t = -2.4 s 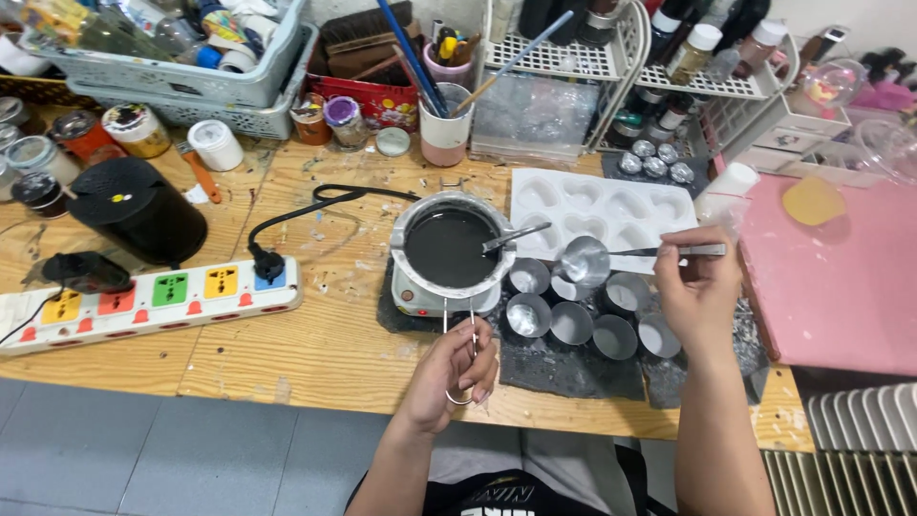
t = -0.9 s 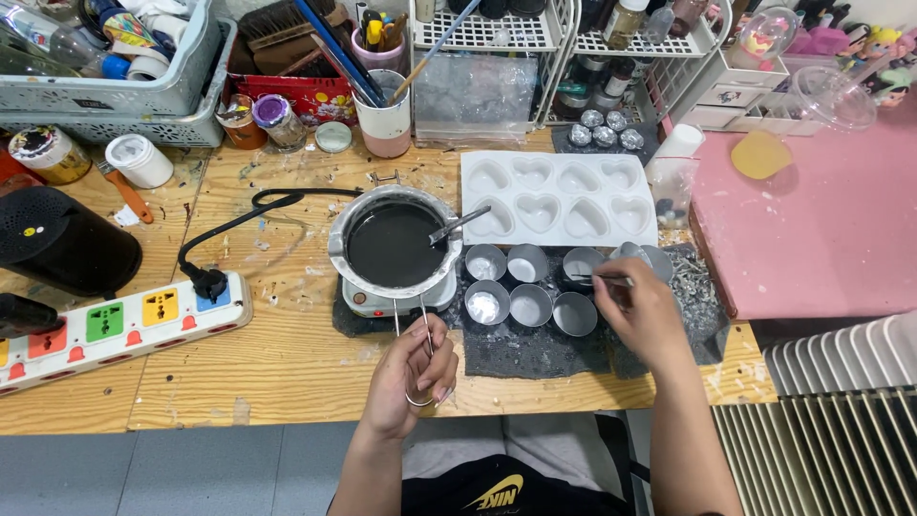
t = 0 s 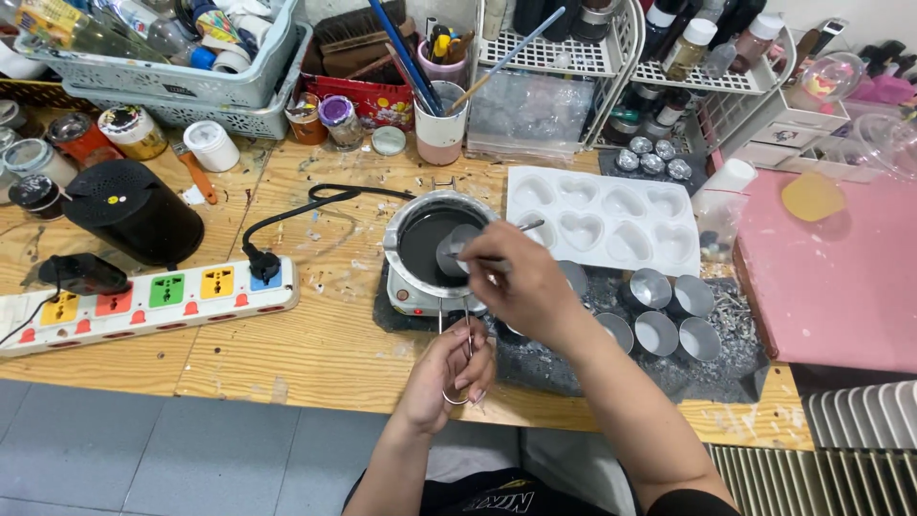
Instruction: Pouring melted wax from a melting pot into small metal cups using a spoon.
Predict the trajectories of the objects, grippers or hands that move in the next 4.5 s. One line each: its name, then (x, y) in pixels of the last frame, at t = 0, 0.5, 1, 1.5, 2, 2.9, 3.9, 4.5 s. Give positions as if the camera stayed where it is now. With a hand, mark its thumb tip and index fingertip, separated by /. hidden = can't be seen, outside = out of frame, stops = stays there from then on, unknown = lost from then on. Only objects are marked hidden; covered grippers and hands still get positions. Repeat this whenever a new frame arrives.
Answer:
metal tweezers: (484, 261) (643, 263) (683, 307) (708, 311) (661, 344) (662, 339) (736, 324) (826, 341)
small metal cup: (646, 291) (646, 288) (646, 287) (609, 284) stops
left hand: (460, 325)/(477, 345) (462, 325)/(476, 345) (467, 325)/(480, 345) (467, 323)/(481, 345) (466, 324)/(480, 346) (467, 325)/(482, 347) (433, 335)/(481, 338) (529, 400)/(532, 373)
right hand: (471, 267)/(468, 253) (647, 276)/(672, 269) (661, 305)/(670, 295) (686, 315)/(704, 305) (662, 365)/(662, 345) (661, 354)/(664, 338) (741, 344)/(749, 332) (816, 344)/(827, 336)

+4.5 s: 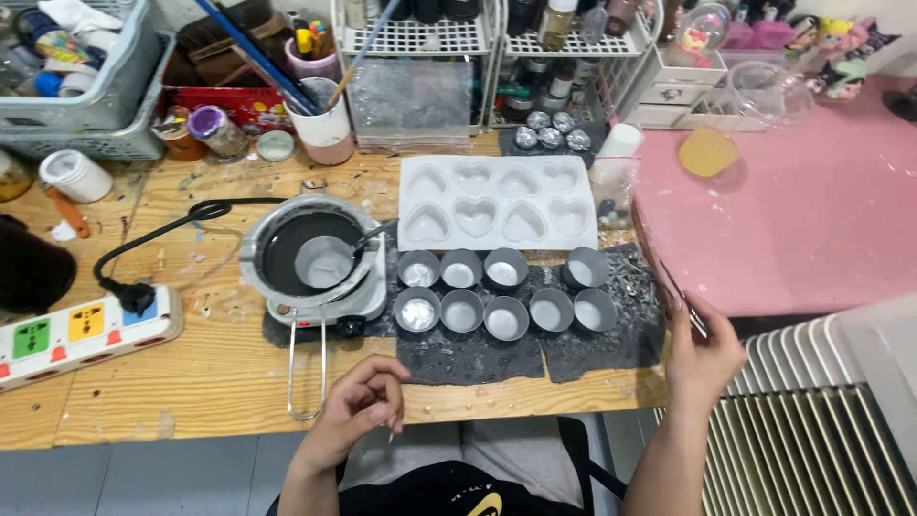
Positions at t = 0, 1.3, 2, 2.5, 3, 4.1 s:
metal tweezers: (683, 300) (669, 264) stops
small metal cup: (504, 318) (504, 318) (503, 308) (525, 299) (578, 268) (587, 250)
left hand: (391, 407)/(405, 376) (512, 377)/(486, 337) (513, 375)/(480, 318) (516, 356)/(477, 314) (526, 348)/(494, 306) (556, 366)/(539, 329)
right hand: (681, 302)/(692, 293) (499, 337)/(506, 330) (496, 331)/(507, 324) (526, 314)/(533, 312) (572, 289)/(578, 279) (588, 262)/(594, 255)

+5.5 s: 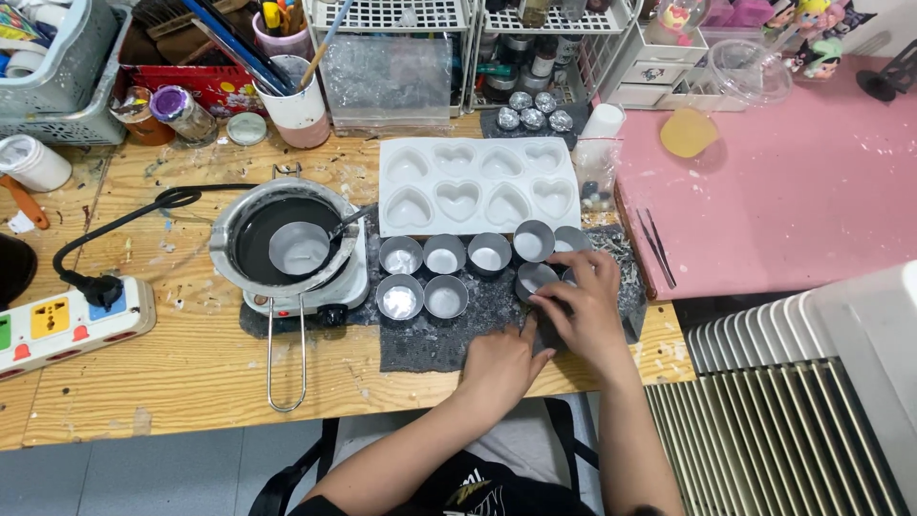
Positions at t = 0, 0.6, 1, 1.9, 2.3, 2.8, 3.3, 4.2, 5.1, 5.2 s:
small metal cup: (534, 281) (545, 281) (580, 252) (538, 284) (498, 289) stops
left hand: (552, 354)/(527, 313) (548, 353)/(531, 317) (545, 351)/(533, 318) (570, 342)/(548, 296) (550, 385)/(550, 335) (572, 371)/(547, 309) (571, 364)/(546, 304) (575, 353)/(546, 300) (580, 342)/(552, 291) (580, 345)/(552, 292)
right hand: (535, 302)/(542, 295) (556, 280)/(560, 276) (605, 253)/(607, 255) (547, 303)/(551, 294) (505, 324)/(508, 304) (538, 282)/(543, 270) (533, 274)/(538, 266) (575, 291)/(582, 264) (600, 289)/(607, 289) (602, 290)/(608, 288)

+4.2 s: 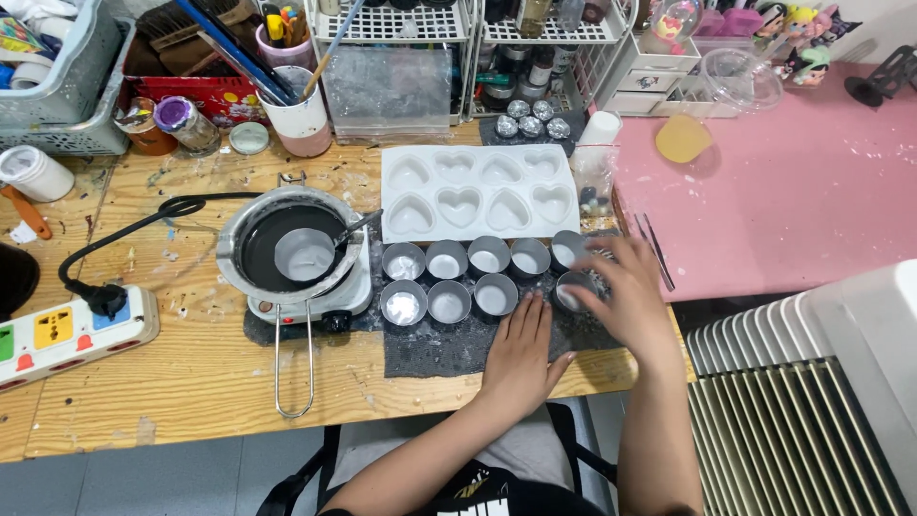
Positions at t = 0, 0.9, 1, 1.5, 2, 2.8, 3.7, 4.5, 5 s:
small metal cup: (575, 291) (586, 283) (588, 281) (659, 267) (569, 296) (532, 291) stops
small metal cup: (567, 249) (567, 249) (567, 249) (567, 249) (567, 249) (567, 249) (574, 245) (575, 241) (584, 229)
left hand: (571, 354)/(542, 303) (576, 343)/(548, 294) (576, 346)/(547, 295) (575, 346)/(548, 295) (558, 380)/(544, 325) (570, 335)/(553, 285) (600, 331)/(571, 282) (601, 326)/(563, 290) (597, 328)/(562, 299)
right hand: (570, 293)/(576, 266) (595, 291)/(601, 291) (596, 292)/(602, 290) (671, 286)/(667, 287) (570, 321)/(575, 312) (572, 280)/(579, 260) (572, 269)/(575, 265) (584, 245)/(587, 240) (600, 225)/(597, 222)

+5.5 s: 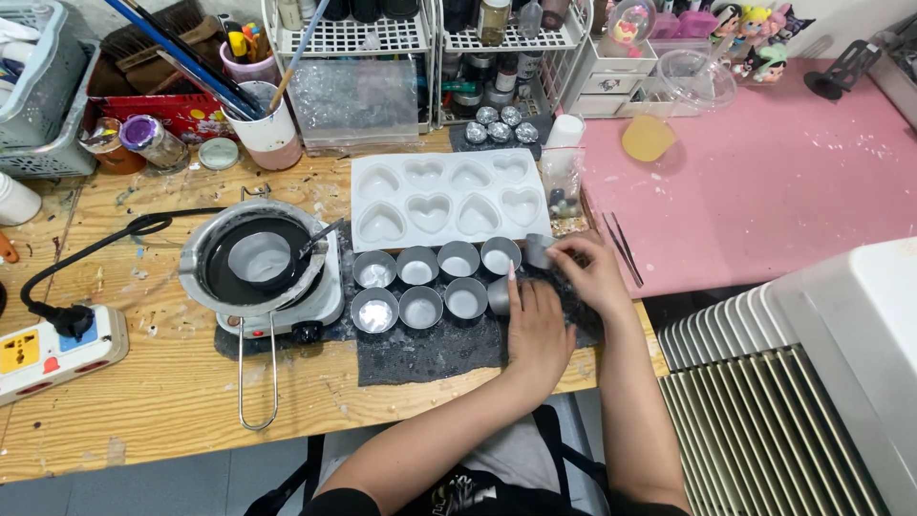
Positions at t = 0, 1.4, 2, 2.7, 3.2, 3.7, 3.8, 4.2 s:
small metal cup: (540, 251) (577, 270) (555, 293) (546, 296) (549, 293) (550, 276) (556, 252) (537, 255)
left hand: (572, 327)/(539, 282) (529, 305)/(510, 264) (544, 311)/(524, 304) (529, 299)/(518, 302) (340, 276)/(335, 267) (241, 285)/(236, 274) (292, 294)/(285, 280) (509, 333)/(500, 297)
right hand: (553, 254)/(555, 250) (613, 265)/(601, 275) (575, 287)/(567, 292) (568, 291)/(562, 295) (574, 292)/(571, 298) (573, 281)/(570, 282) (571, 270)/(572, 268) (539, 276)/(542, 271)

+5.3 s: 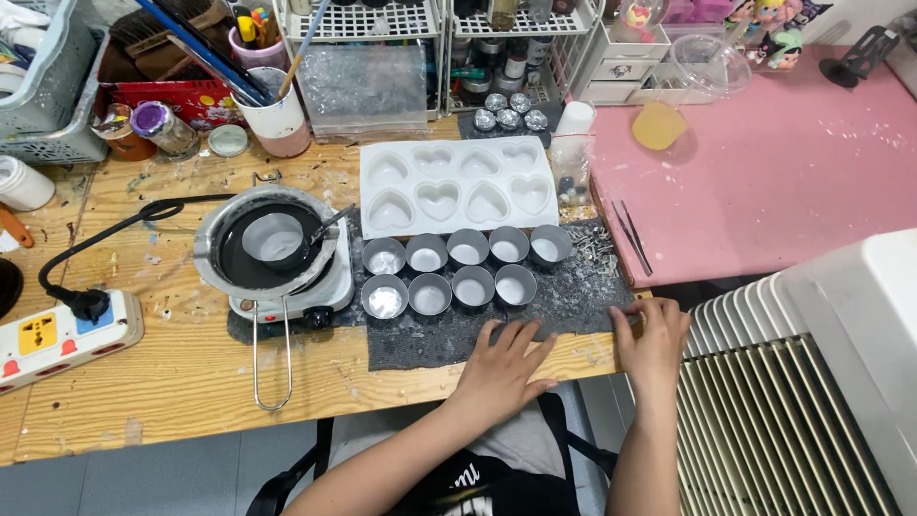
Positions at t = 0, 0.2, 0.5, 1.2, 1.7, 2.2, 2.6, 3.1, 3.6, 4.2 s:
small metal cup: (473, 287) (473, 287) (473, 287) (473, 287) (473, 287) (477, 292) (554, 272) (552, 288) stops
left hand: (555, 384)/(555, 335) (561, 387)/(547, 339) (564, 390)/(554, 333) (551, 395)/(546, 343) (508, 381)/(499, 347) (469, 364)/(450, 324) (448, 354)/(444, 330) (482, 355)/(482, 330) (437, 334)/(423, 303) (433, 334)/(430, 320)
right hand: (613, 315)/(631, 316) (627, 311)/(642, 295) (574, 294)/(575, 266) (575, 262)/(574, 234) (527, 280)/(533, 261) (480, 317)/(484, 305) (550, 303)/(553, 295) (516, 320)/(520, 297) (458, 296)/(450, 270) (434, 281)/(433, 267)

